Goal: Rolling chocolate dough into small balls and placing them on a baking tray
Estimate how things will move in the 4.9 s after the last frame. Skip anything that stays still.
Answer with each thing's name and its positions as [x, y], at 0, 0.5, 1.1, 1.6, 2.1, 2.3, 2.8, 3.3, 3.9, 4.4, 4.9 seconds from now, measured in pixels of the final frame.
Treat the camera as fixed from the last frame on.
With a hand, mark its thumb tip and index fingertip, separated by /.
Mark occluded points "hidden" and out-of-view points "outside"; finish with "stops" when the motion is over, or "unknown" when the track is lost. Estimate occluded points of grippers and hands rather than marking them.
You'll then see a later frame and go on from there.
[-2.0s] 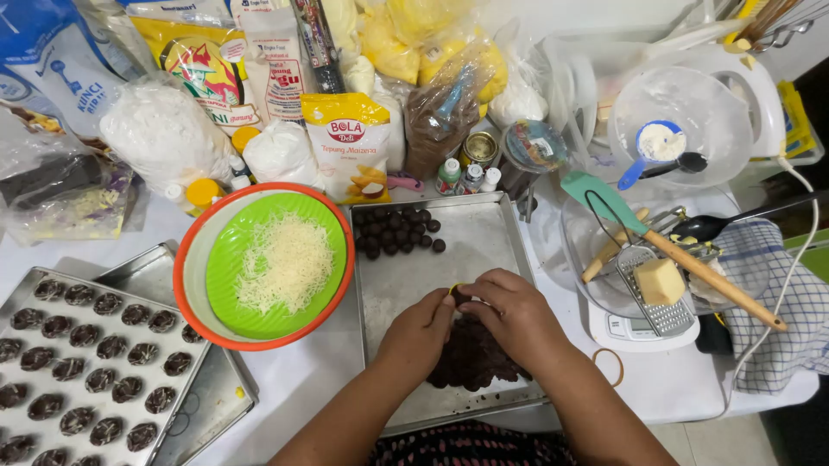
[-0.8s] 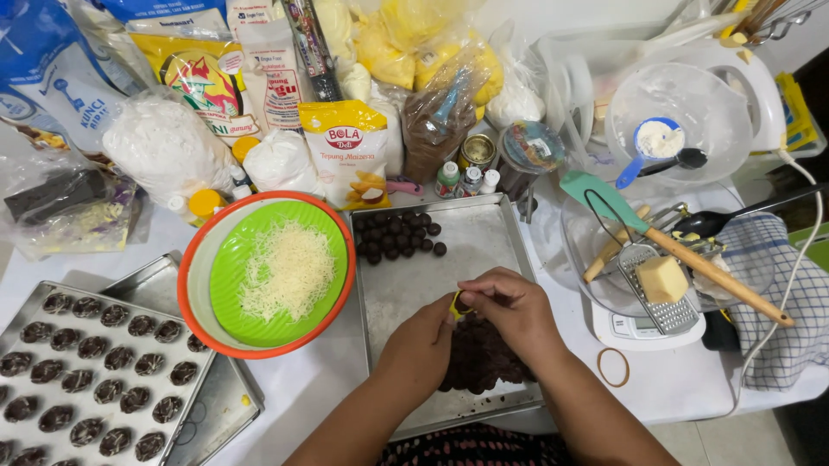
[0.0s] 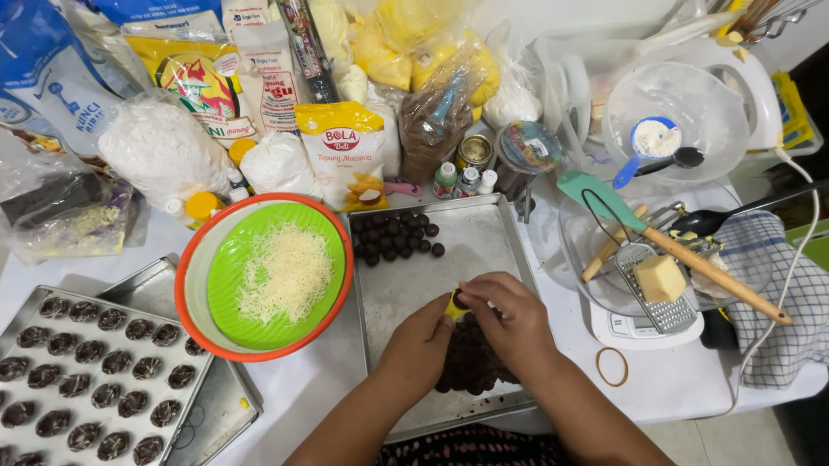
yellow measuring spoon: [453, 308] [447, 306] [450, 306] [443, 300] [442, 300] [449, 299] [458, 299] [454, 300] [452, 295] [447, 290] [460, 309]
chocolate dough piece: [462, 299] [454, 296] [459, 299] [494, 277] stops
chocolate dough piece: hidden hidden hidden hidden hidden hidden hidden [505, 299] [485, 294] [475, 284] [464, 287]
left hand: [446, 317]/[466, 298] [441, 315]/[461, 297] [437, 332]/[445, 293] [434, 320]/[453, 314] [434, 313]/[447, 318] [436, 309]/[447, 297] [444, 311]/[457, 298] [454, 315]/[455, 294] [444, 305]/[452, 293] [438, 299]/[445, 286] [451, 298]/[463, 296]
right hand: [465, 298]/[459, 285] [468, 303]/[452, 283] [461, 307]/[450, 285] [496, 282]/[492, 271] [512, 327]/[479, 312] [506, 335]/[487, 319] [503, 321]/[495, 312] [509, 309]/[499, 289] [483, 307]/[479, 279] [481, 289]/[469, 272] [470, 300]/[457, 294]

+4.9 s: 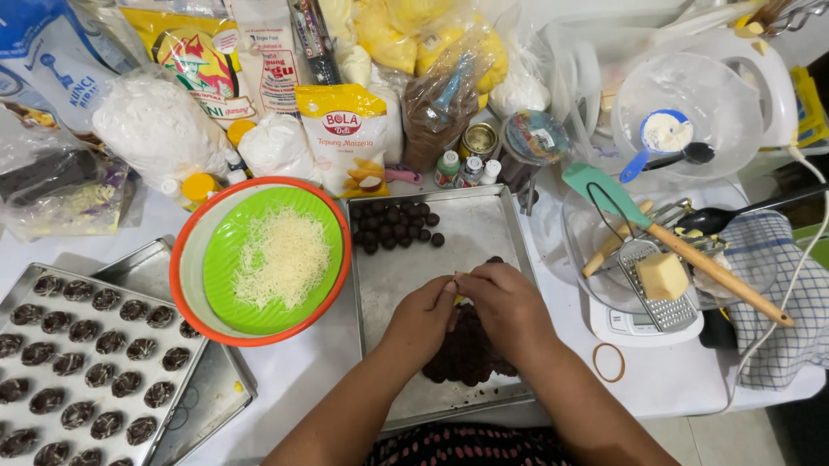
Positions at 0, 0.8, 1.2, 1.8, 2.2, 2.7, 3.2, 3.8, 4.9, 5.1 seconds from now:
yellow measuring spoon: [459, 293] [442, 278] [449, 280] [450, 284] [440, 274] [433, 277] [442, 282] [447, 288] [453, 286] [454, 288]
chocolate dough piece: [463, 270] [446, 277] [451, 278] [452, 281] [444, 273] [437, 275] [447, 278] [451, 282] [460, 286] [461, 286]
left hand: [449, 280]/[461, 280] [443, 278]/[447, 271] [434, 291]/[445, 274] [437, 292]/[446, 275] [433, 280]/[438, 265] [424, 281]/[433, 269] [434, 287]/[446, 275] [436, 287]/[445, 272] [451, 290]/[451, 275] [452, 298]/[459, 279]
right hand: [469, 283]/[455, 276] [458, 305]/[449, 274] [450, 313]/[438, 279] [458, 308]/[447, 271] [476, 283]/[469, 276] [453, 282]/[450, 272] [466, 290]/[443, 279] [490, 280]/[456, 264] [452, 297]/[453, 269] [458, 294]/[450, 272]

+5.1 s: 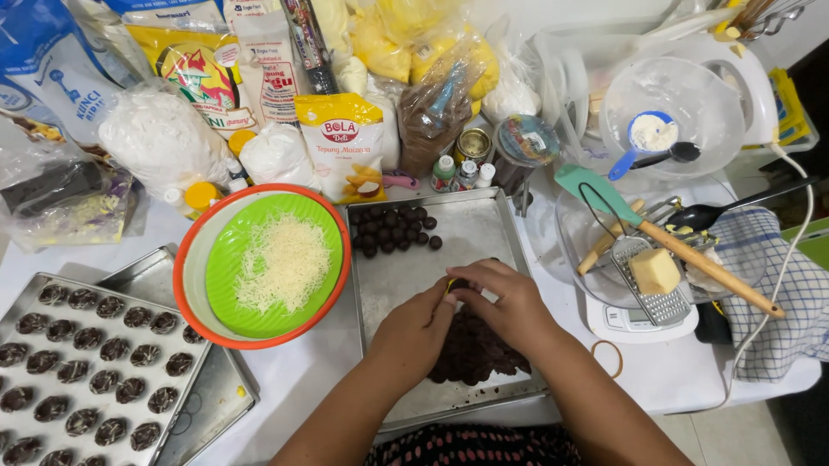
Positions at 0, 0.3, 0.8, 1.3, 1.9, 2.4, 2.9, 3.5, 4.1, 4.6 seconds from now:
yellow measuring spoon: [452, 287] [446, 285] [437, 281] [426, 271] [422, 276] [440, 289] [452, 304] [447, 291] [441, 290] [441, 300]
chocolate dough piece: [459, 285] [470, 277] [485, 267] [477, 269] stops
chocolate dough piece: hidden hidden hidden hidden hidden [461, 289] [455, 287] [446, 284] stops
left hand: [451, 297]/[457, 280] [463, 273]/[451, 270] [433, 277]/[438, 280] [419, 269]/[424, 271] [418, 272]/[422, 274] [430, 276]/[432, 283] [444, 283]/[454, 284] [448, 288]/[460, 294] [450, 290]/[452, 307] [435, 274]/[456, 280]
right hand: [457, 294]/[448, 272] [470, 293]/[451, 269] [483, 268]/[477, 256] [434, 328]/[428, 316] [432, 310]/[426, 302] [460, 306]/[453, 275] [463, 297]/[452, 289] [460, 293]/[453, 282] [467, 341]/[456, 333] [455, 313]/[444, 276]

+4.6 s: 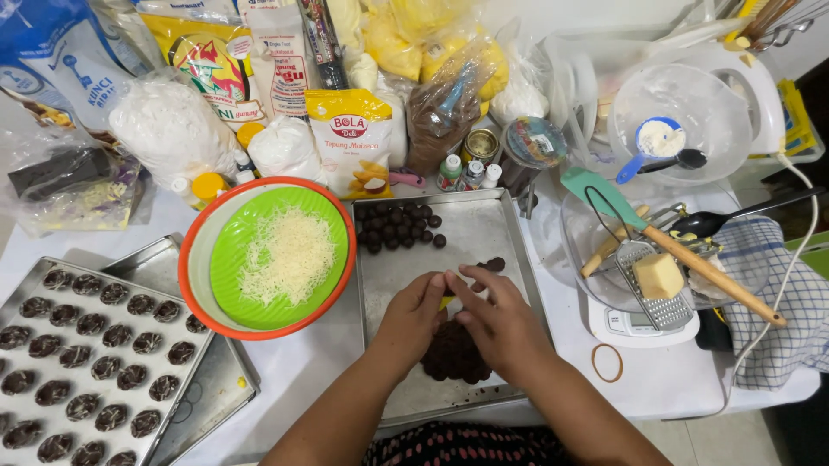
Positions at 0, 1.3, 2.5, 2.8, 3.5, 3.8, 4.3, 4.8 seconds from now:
chocolate dough piece: [449, 289] [450, 284] [468, 296] [483, 288] [508, 275] stops
left hand: [441, 272]/[461, 279] [434, 268]/[460, 294] [459, 294]/[473, 297] [448, 276]/[474, 304] [432, 267]/[453, 297] [431, 269]/[451, 289] [438, 271]/[455, 286] [446, 279]/[456, 290]
right hand: [460, 312]/[450, 274] [459, 314]/[447, 277] [464, 303]/[450, 283] [461, 305]/[453, 279] [512, 287]/[500, 266] [507, 280]/[500, 261] [468, 326]/[463, 314] [504, 291]/[490, 281]

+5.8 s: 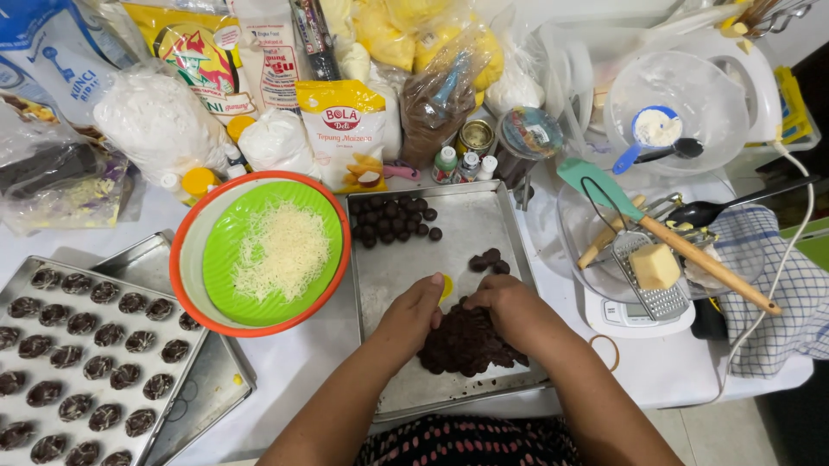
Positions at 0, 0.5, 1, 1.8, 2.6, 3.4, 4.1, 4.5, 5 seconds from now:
chocolate dough piece: [479, 290] [473, 293] [465, 288] [450, 278] [454, 285] [459, 286] [491, 274] [505, 269] [498, 270]
left hand: [437, 274]/[447, 288] [453, 279]/[462, 293] [454, 281]/[470, 287] [455, 283]/[469, 284] [439, 269]/[462, 281] [435, 265]/[466, 284] [460, 281]/[477, 305] [429, 265]/[445, 296] [430, 263]/[450, 287]
right hand: [482, 306]/[467, 308] [480, 309]/[469, 275] [469, 294]/[459, 288] [488, 317]/[475, 315] [463, 306]/[451, 276] [483, 294]/[471, 260] [467, 309]/[457, 281] [503, 275]/[507, 258] [499, 273]/[498, 270]

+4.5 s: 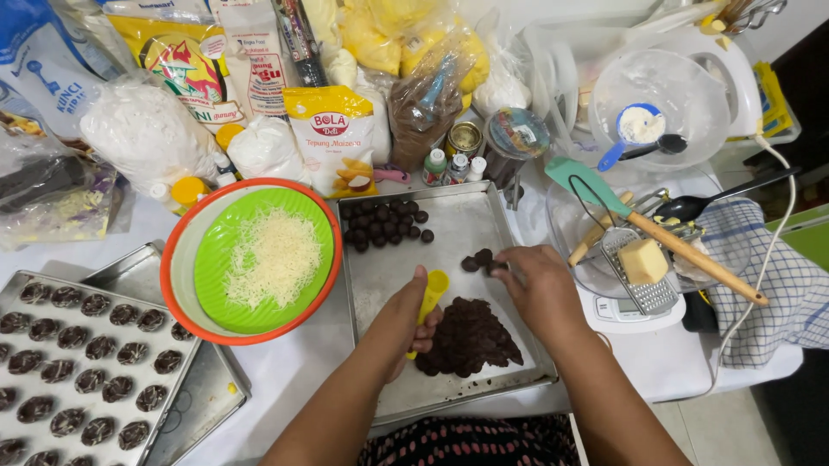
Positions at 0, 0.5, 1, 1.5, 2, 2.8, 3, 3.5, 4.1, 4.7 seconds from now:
yellow measuring spoon: [431, 294] [430, 287] [437, 287] [437, 292] [452, 294] [437, 303] stops
chocolate dough piece: hidden hidden hidden [481, 292] [469, 302] [446, 284] stops
left hand: [421, 267]/[437, 297] [421, 265]/[442, 288] [429, 265]/[448, 289] [432, 273]/[448, 291] [447, 287]/[452, 292] [436, 272]/[451, 295] [440, 274]/[463, 282] [435, 278]/[456, 289] [432, 272]/[464, 286] [427, 271]/[447, 301]
right hand: [495, 274]/[498, 257] [491, 272]/[490, 270] [476, 323]/[471, 303] [481, 294]/[482, 285] [476, 313]/[467, 280] [478, 305]/[454, 281] [483, 302]/[445, 278] [478, 302]/[438, 291] [486, 305]/[467, 266] [480, 294]/[457, 263]

